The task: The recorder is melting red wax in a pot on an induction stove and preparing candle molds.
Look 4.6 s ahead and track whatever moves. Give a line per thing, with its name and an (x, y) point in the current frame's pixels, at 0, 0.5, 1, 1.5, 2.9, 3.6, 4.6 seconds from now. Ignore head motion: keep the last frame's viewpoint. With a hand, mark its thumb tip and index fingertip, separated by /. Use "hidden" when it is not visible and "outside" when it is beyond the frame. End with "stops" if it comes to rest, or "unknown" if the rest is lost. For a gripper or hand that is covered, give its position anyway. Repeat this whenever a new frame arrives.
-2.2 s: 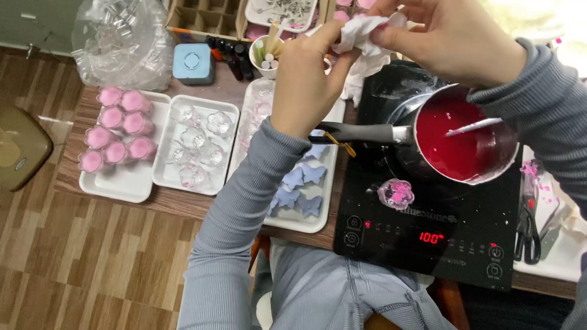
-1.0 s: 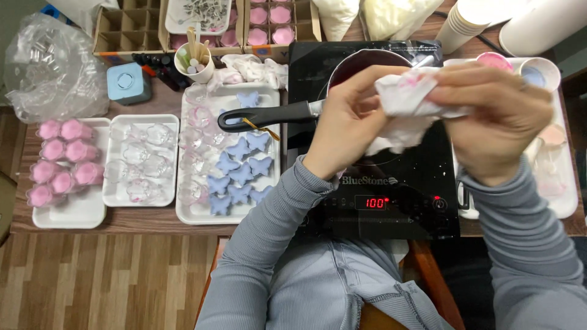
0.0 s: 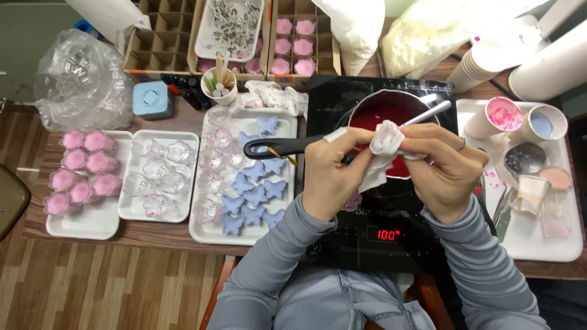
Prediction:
white tissue with pink stains: (383, 148) (400, 142) (383, 149) (393, 156) (395, 178) (375, 179) (390, 177)
left hand: (377, 145)/(377, 135) (390, 154)/(391, 120) (375, 158)/(368, 147) (380, 172)/(379, 145) (374, 190)/(369, 167) (356, 167)/(350, 164) (354, 180)/(350, 176)
right hand: (404, 142)/(401, 138) (414, 134)/(415, 134) (387, 163)/(391, 150) (411, 154)/(406, 154) (399, 181)/(403, 166) (385, 191)/(401, 148) (422, 176)/(422, 172)

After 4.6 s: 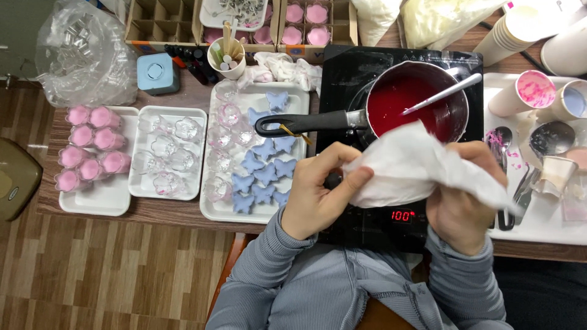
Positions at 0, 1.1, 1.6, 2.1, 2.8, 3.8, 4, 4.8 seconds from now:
white tissue with pink stains: (408, 167) (394, 180) (420, 181) (396, 161) (373, 199) (375, 176) (380, 167) (408, 176)
left hand: (369, 170)/(365, 165) (375, 182)/(372, 169) (381, 198)/(374, 185) (392, 183)/(386, 146) (363, 186)/(378, 171) (363, 182)/(369, 171) (387, 188)/(393, 176) (376, 234)/(402, 177)
right hand: (443, 165)/(442, 161) (436, 184)/(452, 146) (471, 165)/(467, 168) (425, 173)/(408, 159) (377, 194)/(377, 182) (394, 206)/(372, 171) (407, 186)/(384, 159) (404, 171)/(416, 164)

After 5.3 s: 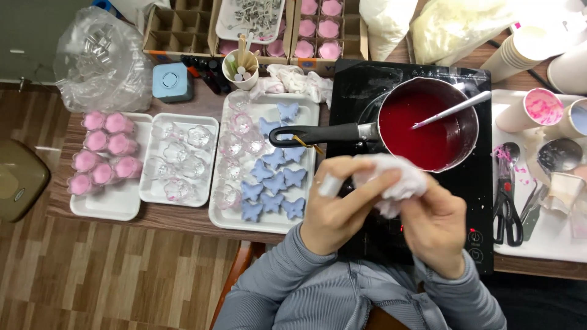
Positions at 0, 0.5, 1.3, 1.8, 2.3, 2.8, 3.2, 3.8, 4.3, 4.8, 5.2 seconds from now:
white tissue with pink stains: (396, 182) (380, 220) (381, 228) (392, 225) (386, 226) (312, 86) (293, 68) (295, 75) stops
long metal spoon: (450, 111) (450, 111) (450, 111) (450, 111) (450, 111) (450, 111) (438, 104) (438, 112) (424, 137) (446, 158) (424, 127)
left hand: (376, 193)/(393, 170) (386, 213)/(374, 201) (390, 220)/(368, 211) (388, 213)/(393, 202) (382, 226)/(383, 206) (296, 77)/(295, 67) (278, 61)/(280, 46) (303, 138)/(288, 113) (308, 149)/(297, 124) (310, 152)/(299, 127) (341, 153)/(327, 126)
right hand: (404, 195)/(396, 174) (367, 219)/(365, 194) (381, 219)/(380, 210) (405, 211)/(400, 206) (393, 205)/(394, 200) (432, 156)/(451, 133) (478, 84)/(485, 72) (461, 100)/(470, 96) (438, 161)/(430, 145) (467, 172)/(461, 168) (442, 136)/(436, 127)

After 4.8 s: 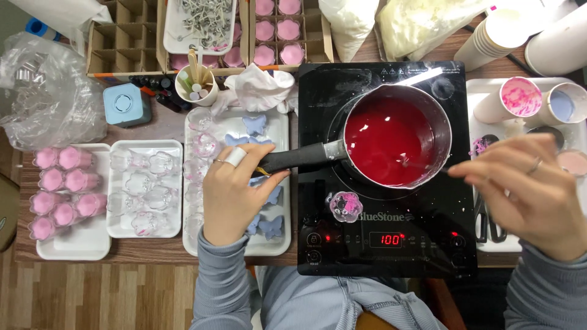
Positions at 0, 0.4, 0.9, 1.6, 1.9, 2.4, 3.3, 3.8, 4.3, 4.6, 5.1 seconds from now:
long metal spoon: (436, 169) (409, 136) (420, 179) (411, 154) (418, 167) (439, 122) (461, 130) (465, 144) (432, 152) (442, 144) (455, 157)
left hand: (286, 173)/(271, 148) (320, 171)/(302, 143) (325, 170)/(311, 138) (314, 169)/(312, 137) (314, 168)/(312, 137) (312, 168)/(311, 137) (312, 170)/(313, 138) (312, 170)/(313, 137) (331, 194)/(330, 166) (343, 243)/(336, 197) (351, 228)/(339, 199)
right hand: (459, 183)/(453, 179) (430, 146)/(423, 137) (454, 179)/(443, 175) (442, 150)/(431, 148) (445, 160)/(434, 160) (457, 118)/(452, 117) (515, 122)/(497, 134) (508, 132)/(493, 143) (486, 128)/(465, 141) (538, 135)/(514, 141) (525, 177)/(506, 175)

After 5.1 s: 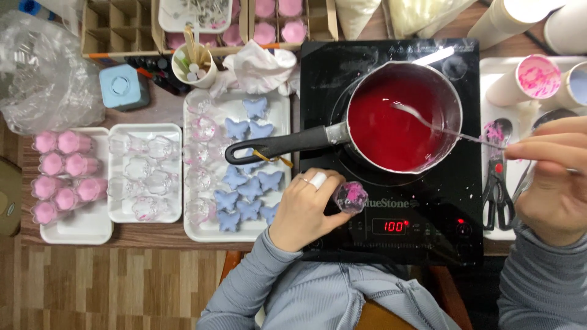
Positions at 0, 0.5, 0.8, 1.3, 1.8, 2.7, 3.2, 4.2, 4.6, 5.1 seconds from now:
long metal spoon: (463, 136) (474, 130) (476, 129) (499, 125) (456, 150) (469, 128) (461, 100) (453, 127) (460, 130) (446, 142)
clear flower-shaped mold with pink wax scraps: (350, 197) (343, 186) (352, 148) (370, 109) (379, 111) (376, 109) (375, 94) (382, 97) (382, 100) (377, 101)
left hand: (353, 210)/(341, 181) (350, 205)/(334, 166) (361, 168)/(347, 126) (378, 137)/(376, 83) (388, 144)/(391, 84) (382, 137)/(392, 80) (365, 105)/(390, 66) (381, 117)/(393, 70) (386, 123)/(394, 72) (384, 130)/(390, 76)
right hand: (539, 155)/(518, 154) (540, 152)/(520, 150) (560, 158)/(531, 154) outside/(573, 160) (544, 211)/(522, 186) (576, 136)/(527, 138) (551, 103)/(515, 109) (535, 153)/(509, 135) (545, 168)/(519, 143) (507, 181)/(497, 163)

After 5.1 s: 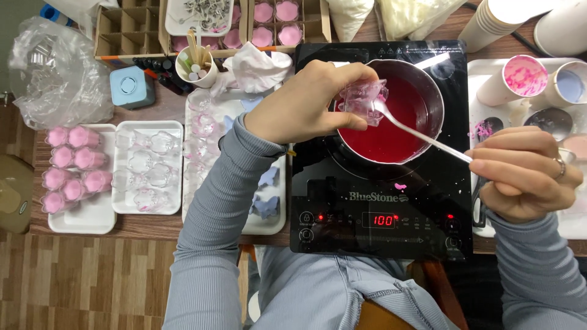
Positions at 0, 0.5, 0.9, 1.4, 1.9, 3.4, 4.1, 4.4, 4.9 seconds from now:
long metal spoon: (431, 140) (434, 163) (425, 160) (434, 145) (452, 134) (431, 144) (425, 132) (414, 111) (468, 119)
clear flower-shaped mold with pink wax scraps: (363, 101) (364, 113) (360, 113) (360, 104) (366, 101) (375, 95) (358, 97) (357, 103) (356, 101)
left hand: (370, 127)/(374, 77) (358, 143)/(378, 91) (354, 141)/(376, 94) (357, 128)/(377, 80) (355, 122)/(383, 81) (363, 92)/(382, 68) (358, 119)/(353, 72) (353, 119)/(351, 79) (349, 118)/(351, 79)
right hand: (488, 176)/(480, 160) (514, 209)/(492, 186) (484, 208)/(474, 183) (506, 176)/(495, 165) (554, 180)/(528, 155) (480, 180)/(472, 170) (447, 127)/(444, 130) (435, 111)/(432, 108) (546, 136)/(520, 140)

